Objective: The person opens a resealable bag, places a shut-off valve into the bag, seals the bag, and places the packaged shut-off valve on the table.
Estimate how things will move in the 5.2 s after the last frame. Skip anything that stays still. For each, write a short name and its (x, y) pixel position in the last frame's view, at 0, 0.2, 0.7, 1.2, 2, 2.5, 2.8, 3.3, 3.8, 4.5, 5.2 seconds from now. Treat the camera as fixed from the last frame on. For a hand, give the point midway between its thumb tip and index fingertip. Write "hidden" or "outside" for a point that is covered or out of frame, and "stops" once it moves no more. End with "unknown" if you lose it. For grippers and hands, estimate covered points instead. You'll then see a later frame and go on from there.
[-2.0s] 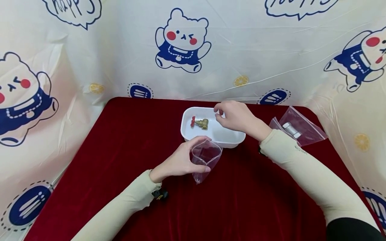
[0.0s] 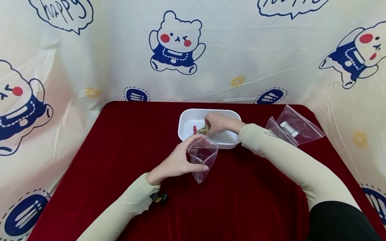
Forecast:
brass shut-off valve with red handle: (201, 130) (201, 131) (202, 131) (204, 129) (209, 126) (211, 123) (213, 123) (215, 123) (215, 124) (213, 130) (208, 140)
right hand: (202, 132) (202, 133) (202, 133) (204, 130) (204, 123) (208, 121) (210, 120) (212, 120) (213, 120) (211, 128) (205, 138)

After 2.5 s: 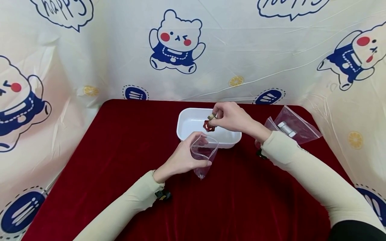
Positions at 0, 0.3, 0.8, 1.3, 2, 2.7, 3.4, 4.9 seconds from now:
clear resealable plastic bag: (204, 155) (205, 155) (205, 155) (205, 155) (205, 155) (205, 157) (204, 158) (205, 165)
brass shut-off valve with red handle: (210, 123) (212, 122) (214, 122) (214, 123) (212, 129) (207, 138) (203, 142) (200, 147)
right hand: (207, 120) (209, 120) (211, 119) (212, 120) (210, 127) (204, 137) (201, 142) (199, 150)

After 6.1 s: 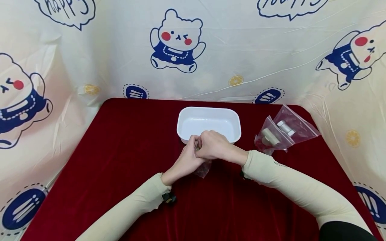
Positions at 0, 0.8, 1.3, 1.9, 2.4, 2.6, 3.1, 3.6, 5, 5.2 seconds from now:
clear resealable plastic bag: (203, 165) (202, 165) (200, 159) (200, 161) (202, 160) (204, 159) (207, 155) (206, 157) (210, 155) (210, 154)
brass shut-off valve with red handle: (198, 150) (199, 151) (199, 156) (199, 157) (199, 157) (200, 158) (201, 159) (201, 159) (208, 159) (207, 160)
left hand: (200, 148) (201, 150) (192, 137) (195, 141) (192, 144) (191, 144) (190, 145) (196, 159) (195, 150) (194, 149)
right hand: (198, 152) (197, 153) (198, 157) (204, 163) (211, 161) (213, 158) (217, 150) (215, 152) (219, 148) (221, 144)

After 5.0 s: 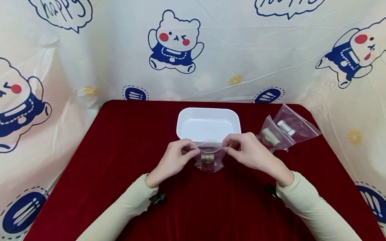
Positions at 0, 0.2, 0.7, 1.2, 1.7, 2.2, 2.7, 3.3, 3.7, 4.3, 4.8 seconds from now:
left hand: (195, 152) (193, 150) (188, 147) stops
right hand: (219, 149) (221, 145) (215, 143) (192, 144) (190, 147) (191, 147) (193, 147) (198, 146) (201, 146) (206, 146) (208, 147)

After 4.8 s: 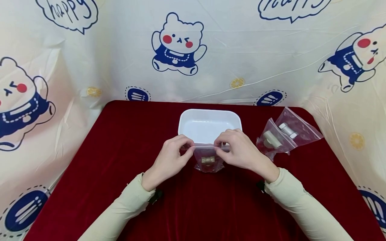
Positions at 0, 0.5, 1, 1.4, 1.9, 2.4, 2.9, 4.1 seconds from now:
clear resealable plastic bag: (209, 158) (209, 157) (209, 158) (210, 158) (210, 158) (209, 157) (210, 158) (228, 153)
brass shut-off valve with red handle: (208, 162) (208, 162) (208, 162) (208, 162) (208, 162) (208, 162) (210, 162) (225, 158)
right hand: (210, 148) (213, 149) (216, 150) (218, 150) (217, 150) (207, 149) (209, 151) (227, 147)

